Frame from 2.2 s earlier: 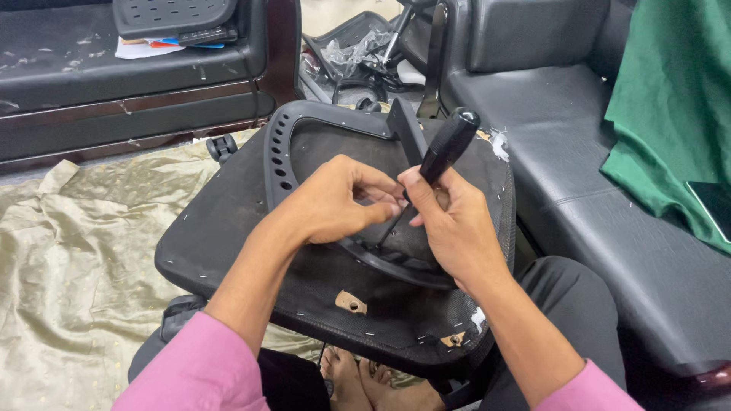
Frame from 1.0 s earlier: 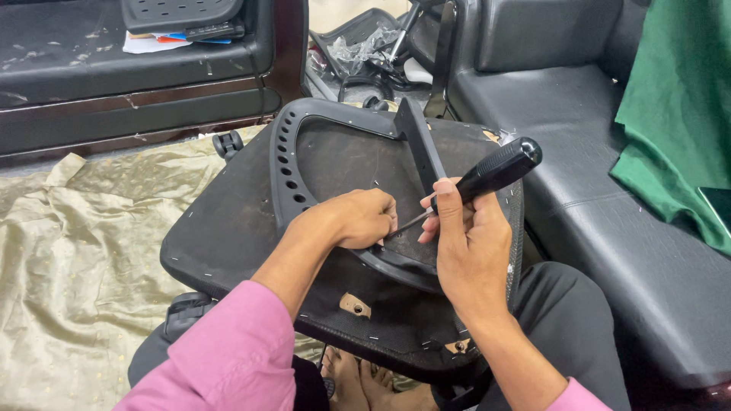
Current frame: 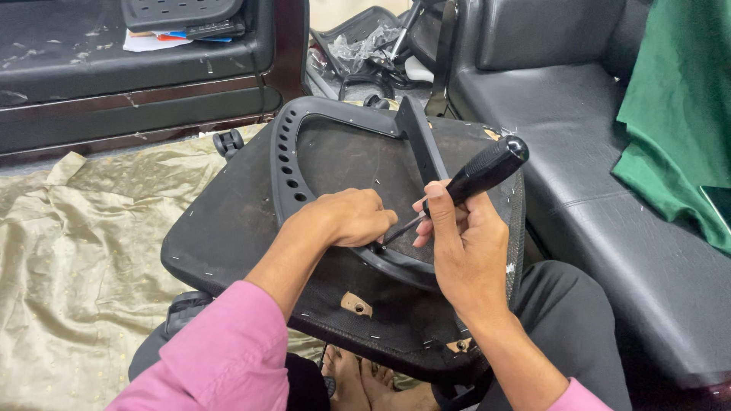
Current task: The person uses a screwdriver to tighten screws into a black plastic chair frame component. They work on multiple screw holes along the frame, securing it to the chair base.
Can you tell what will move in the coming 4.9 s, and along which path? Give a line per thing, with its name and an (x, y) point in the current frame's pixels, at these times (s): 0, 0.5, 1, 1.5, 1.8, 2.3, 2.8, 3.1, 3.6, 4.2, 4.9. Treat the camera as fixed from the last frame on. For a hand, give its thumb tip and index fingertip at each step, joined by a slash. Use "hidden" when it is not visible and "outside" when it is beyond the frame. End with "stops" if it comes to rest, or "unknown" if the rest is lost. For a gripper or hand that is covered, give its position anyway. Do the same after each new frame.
left hand: (390, 221)/(374, 243) (390, 219)/(375, 242) (389, 222)/(373, 238) (388, 234)/(368, 244) (381, 240)/(373, 247) (377, 238)/(362, 245) (388, 222)/(377, 244) stops
right hand: (433, 188)/(426, 194) (436, 188)/(429, 193) (438, 186)/(431, 194) (434, 187)/(432, 192) (431, 191)/(427, 194) (429, 179)/(425, 186) (419, 193)/(416, 199) stops

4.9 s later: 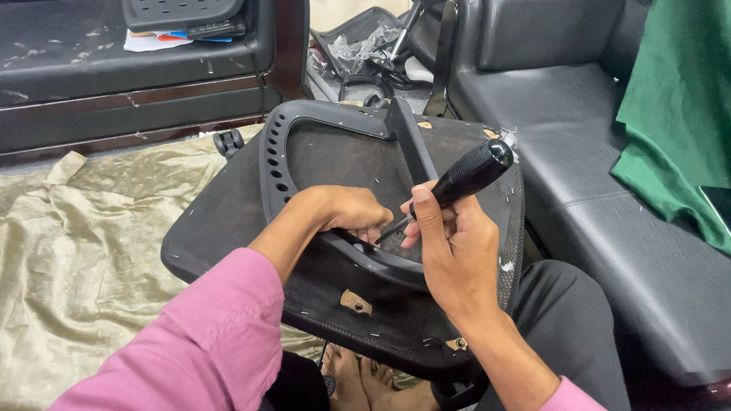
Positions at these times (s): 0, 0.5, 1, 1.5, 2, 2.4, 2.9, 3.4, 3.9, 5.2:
black-handled screwdriver: (450, 187) (442, 186) (427, 178) (397, 151) (390, 158) (390, 157) (390, 159) (390, 157) (389, 161) (384, 166)
right hand: (418, 193)/(415, 194) (410, 194)/(409, 201) (396, 188)/(401, 190) (373, 160)/(377, 166) (368, 168)/(375, 180) (368, 168)/(373, 176) (368, 169)/(373, 179) (368, 166)/(373, 174) (368, 170)/(375, 182) (370, 195)/(369, 176)

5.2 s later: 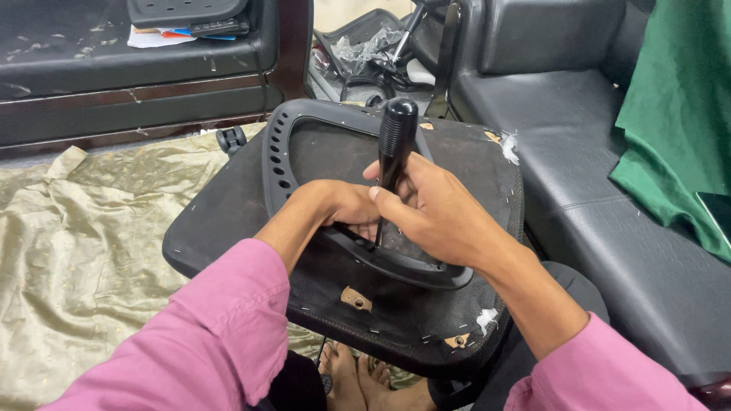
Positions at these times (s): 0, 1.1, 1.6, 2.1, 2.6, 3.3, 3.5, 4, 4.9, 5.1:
black-handled screwdriver: (391, 167) (407, 148) (394, 179) (462, 176) (455, 176) (441, 135) (434, 137) (410, 152) (408, 167) (405, 171)
black plastic chair armrest frame: (351, 185) (350, 186) (350, 187) (350, 187) (354, 189) (393, 198) (398, 201) stops
left hand: (384, 215)/(375, 237) (385, 222)/(377, 245) (390, 214)/(380, 244) (384, 176)/(381, 196) (290, 191)/(304, 168) (386, 211)/(373, 179) (347, 215)/(365, 190) (376, 232)/(388, 229) (385, 232)/(398, 225) (382, 207)/(391, 186)
right hand: (376, 195)/(375, 176) (384, 170)/(386, 168) (381, 206)/(389, 202) (431, 187)/(428, 189) (425, 183)/(448, 162) (427, 137)/(518, 64) (421, 138)/(479, 57) (393, 161)/(422, 66) (404, 126)/(422, 95) (401, 120)/(414, 90)

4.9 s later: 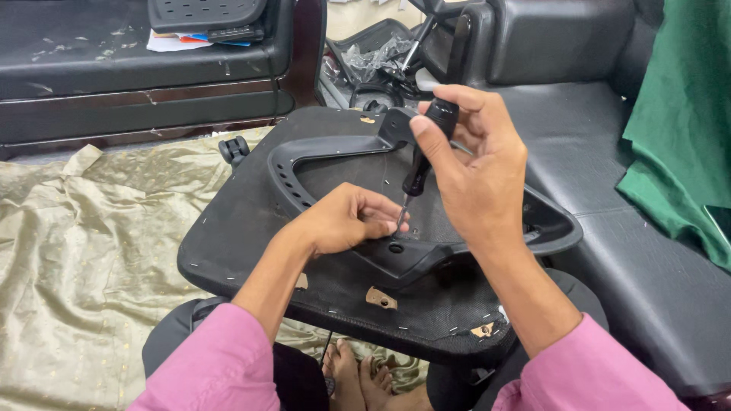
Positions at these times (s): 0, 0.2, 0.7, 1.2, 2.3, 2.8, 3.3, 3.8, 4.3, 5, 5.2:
black-handled screwdriver: (421, 162) (419, 165) (398, 168) (420, 165) (417, 158) (416, 153) (436, 180) (414, 195) (411, 185) (405, 165) (407, 161)
left hand: (395, 228)/(408, 222) (393, 203)/(402, 183) (408, 213)/(411, 209) (414, 214)/(398, 207) (398, 175)/(428, 156) (442, 186)/(418, 149) (459, 203)/(456, 184) (475, 156)/(490, 132) (434, 172)/(426, 158) (450, 177)/(434, 121) (453, 160)/(437, 120)
right hand: (419, 123)/(437, 94) (416, 117)/(430, 89) (402, 117)/(394, 97) (418, 107)/(442, 90) (424, 87)/(426, 102) (404, 76)/(406, 94) (397, 104)/(423, 107) (353, 53)/(376, 86) (356, 83)/(406, 98) (321, 82)/(381, 63) (314, 68)/(385, 71)

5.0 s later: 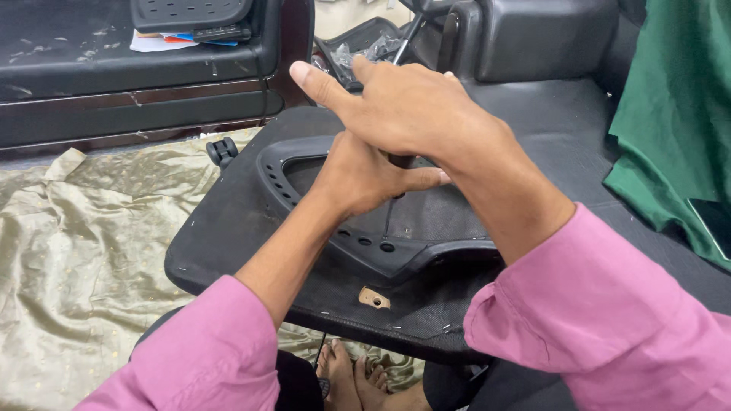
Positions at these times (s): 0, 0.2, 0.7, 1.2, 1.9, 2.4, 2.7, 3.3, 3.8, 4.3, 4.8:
black-handled screwdriver: (400, 166) (402, 161) (405, 159) (395, 178) (408, 181) (408, 170) (412, 145) (406, 150) (403, 158) (387, 223) (393, 227)
left hand: (445, 177)/(429, 121) (448, 160)/(432, 120) (445, 169)/(427, 129) (410, 168)/(380, 164) (463, 155)/(451, 114) (432, 154)/(411, 135) (453, 144)/(447, 101) (442, 148)/(425, 107) (444, 163)/(435, 110) (456, 136)/(455, 107) (461, 142)/(455, 103)
right hand: (314, 80)/(375, 61) (306, 66)/(379, 69) (324, 111)/(389, 101) (329, 90)/(367, 84) (326, 64)/(383, 77) (355, 46)/(391, 100) (314, 47)/(382, 53) (331, 22)/(383, 39) (310, 56)/(376, 92) (313, 75)/(380, 110) (322, 91)/(376, 135)

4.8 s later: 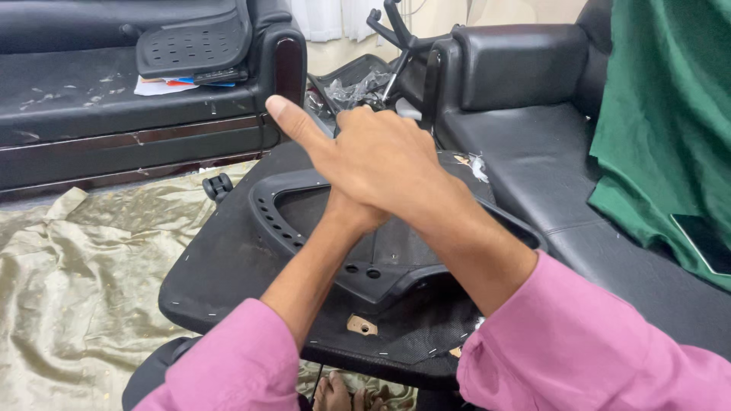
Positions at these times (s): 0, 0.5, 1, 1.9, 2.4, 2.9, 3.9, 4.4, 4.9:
black-handled screwdriver: (373, 245) (385, 206) (384, 174) (386, 185) (383, 190) (377, 212) (388, 175) (404, 169) (391, 170)
left hand: (433, 162)/(424, 127) (401, 189)/(379, 172) (395, 176)/(384, 150) (435, 183)/(420, 141) (429, 197)/(415, 146) (415, 192)/(392, 149) (402, 198)/(365, 190) (427, 179)/(416, 142) (428, 174)/(413, 140)
right hand: (298, 121)/(354, 158) (333, 87)/(373, 130) (327, 44)/(363, 112) (301, 86)/(347, 137) (291, 109)/(350, 133) (301, 106)/(357, 154) (322, 48)/(359, 110) (347, 23)/(378, 97) (326, 49)/(355, 100)

